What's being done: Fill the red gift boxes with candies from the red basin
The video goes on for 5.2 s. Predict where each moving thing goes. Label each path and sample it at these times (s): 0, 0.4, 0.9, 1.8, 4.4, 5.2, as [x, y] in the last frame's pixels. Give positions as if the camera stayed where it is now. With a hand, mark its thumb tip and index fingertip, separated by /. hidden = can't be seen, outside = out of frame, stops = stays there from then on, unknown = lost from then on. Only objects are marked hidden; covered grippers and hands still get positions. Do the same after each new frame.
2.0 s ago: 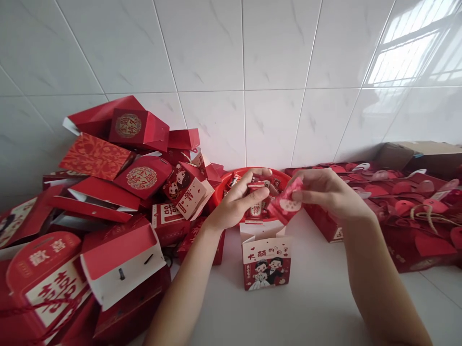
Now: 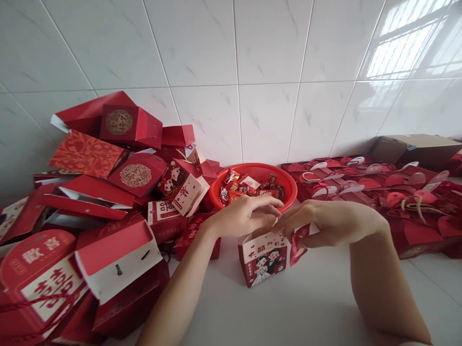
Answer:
red gift box with bride and groom picture: [264, 258] [262, 255] [261, 253] [251, 238] hidden hidden
red gift box with two cartoon faces: [182, 186] [182, 186] [182, 186] [182, 186] hidden [200, 190]
pink-red candy packet: [298, 246] [287, 202] [276, 209] hidden hidden hidden
left hand: [278, 220]/[286, 210] [256, 236]/[255, 225] [254, 242]/[257, 225] [237, 216]/[245, 221] [210, 175]/[212, 171] [176, 164]/[179, 162]
right hand: [296, 245]/[278, 249] [274, 209]/[271, 211] [265, 219]/[257, 218] [261, 216]/[265, 222] [343, 209]/[341, 208] [222, 181]/[224, 188]

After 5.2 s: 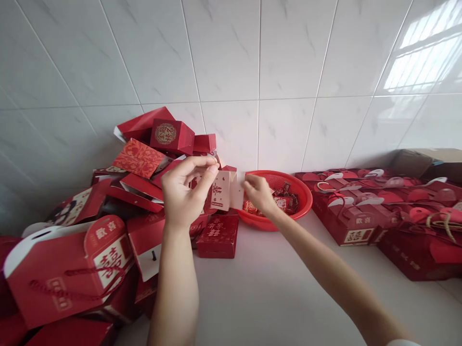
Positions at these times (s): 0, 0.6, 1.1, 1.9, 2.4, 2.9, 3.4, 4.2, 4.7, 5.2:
red gift box with two cartoon faces: [224, 190] [274, 249] [274, 260] stops
handful of wrapped candies: hidden hidden hidden hidden [261, 185] [261, 183] [259, 183] [258, 184] [256, 184] [252, 183]
left hand: [217, 166]/[218, 164] [262, 220]/[254, 219] [266, 233]/[254, 230] [271, 221]/[267, 222] [266, 187]/[264, 183] [267, 184]/[266, 182] [266, 184]/[265, 183] [267, 182]/[264, 184] [266, 182]/[264, 185] [257, 180]/[257, 182]
right hand: [243, 183]/[246, 190] [261, 220]/[274, 228] [269, 209]/[281, 221] [273, 189]/[277, 191] [272, 181]/[267, 183] [275, 204]/[270, 193] [282, 182]/[281, 179] [279, 208]/[266, 206] [271, 206]/[264, 207] [262, 185]/[264, 189]

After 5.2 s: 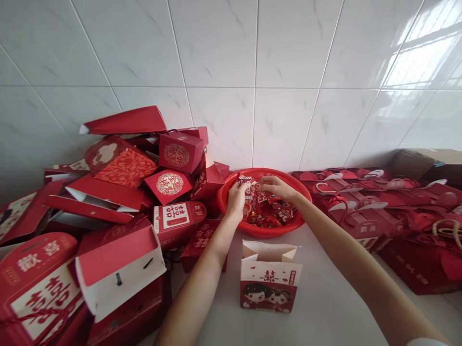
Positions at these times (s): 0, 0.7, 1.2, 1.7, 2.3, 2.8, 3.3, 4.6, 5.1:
red gift box with two cartoon faces: [270, 280] [270, 280] [270, 280] [270, 280] [270, 280] [270, 280] [270, 280] [270, 280] [269, 269]
small red wrapped candies: hidden hidden hidden hidden hidden hidden hidden [275, 190] [287, 243]
right hand: [257, 187]/[259, 191] [252, 207]/[259, 208] [270, 233]/[267, 229] [256, 212]/[262, 208] [274, 228]/[266, 223] [269, 224]/[267, 222] [259, 199]/[261, 197] [269, 187]/[276, 185] [284, 249]/[292, 255]

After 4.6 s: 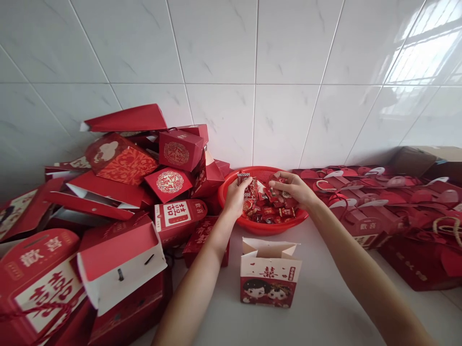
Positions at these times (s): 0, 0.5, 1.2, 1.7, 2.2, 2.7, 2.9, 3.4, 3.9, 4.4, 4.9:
red gift box with two cartoon faces: [269, 276] [267, 265] [269, 273] [276, 274] [274, 268] [267, 255] [265, 255] [261, 258] [258, 251] [257, 249] [258, 247]
handful of wrapped candies: [245, 183] [250, 177] [261, 208] [273, 217] hidden hidden hidden hidden hidden hidden hidden
small red wrapped candies: [274, 187] [286, 239] [279, 239] [294, 230] [299, 228] [275, 216] hidden hidden hidden hidden hidden
left hand: [254, 177]/[252, 179] [263, 178]/[259, 181] [279, 222]/[255, 222] [287, 228]/[271, 229] [276, 245]/[289, 242] [261, 237]/[264, 224] [261, 241]/[263, 215] [252, 230]/[258, 225] [249, 229]/[255, 229] [252, 232]/[256, 232] [251, 234]/[251, 231]
right hand: [269, 185]/[275, 182] [283, 246]/[291, 251] [269, 255]/[279, 258] [283, 254]/[277, 232] [291, 242]/[285, 234] [272, 206]/[262, 200] [269, 215]/[259, 203] [275, 241]/[265, 217] [272, 231]/[275, 233] [273, 231]/[281, 230] [268, 235]/[278, 231]

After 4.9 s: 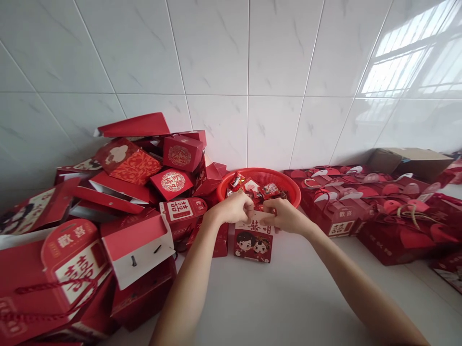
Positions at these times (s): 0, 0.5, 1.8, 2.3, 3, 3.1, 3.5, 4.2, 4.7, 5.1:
red gift box with two cartoon faces: [254, 237] [264, 246] hidden hidden hidden hidden hidden hidden hidden hidden
red gift box with white flaps and cord handles: [137, 248] [137, 248] [137, 248] [137, 248] [137, 248] [148, 244] [173, 244] [262, 252] [253, 254] [246, 250]
left hand: [247, 223]/[248, 220] [258, 230]/[252, 221] [259, 223]/[257, 217] [252, 217]/[252, 211] [139, 169]/[143, 160] [122, 174]/[121, 166] [148, 188]/[155, 177] [247, 232]/[249, 228] [247, 236]/[259, 231] [220, 226]/[235, 220]
right hand: [262, 223]/[270, 218] [279, 231]/[282, 236] [377, 230]/[376, 224] [239, 302]/[235, 311] [181, 257]/[193, 250] [162, 264]/[182, 252] [208, 203]/[208, 209] [264, 219]/[266, 225] [274, 229]/[264, 231] [274, 237]/[260, 229]

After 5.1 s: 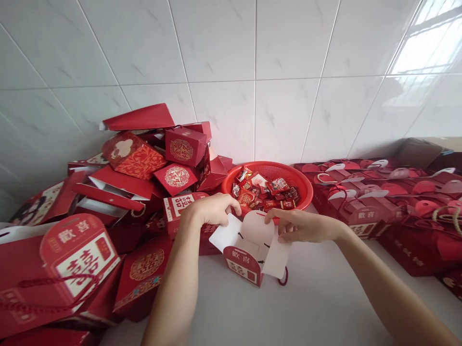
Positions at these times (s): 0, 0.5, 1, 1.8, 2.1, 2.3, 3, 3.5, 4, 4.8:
red gift box with white flaps and cord handles: [250, 250] [263, 247] stops
bunch of red and gold candy packets: hidden hidden [277, 184] [273, 183] [271, 181] [271, 183] [277, 179] [293, 175] [294, 175] [288, 178]
left hand: [222, 224]/[239, 217] [250, 210]/[244, 207] [259, 216]/[262, 194] [268, 178]/[268, 168] [271, 189]/[270, 162] [273, 196]/[272, 163] [268, 189]/[268, 171] [264, 208]/[275, 200] unknown
right hand: [281, 238]/[266, 228] [278, 186]/[277, 187] [280, 177]/[279, 178] [270, 177]/[272, 181] [271, 178]/[269, 178] [271, 176]/[268, 178] [279, 175]/[281, 172] [295, 164]/[299, 166] [296, 164]/[298, 166] [290, 165]/[296, 168]

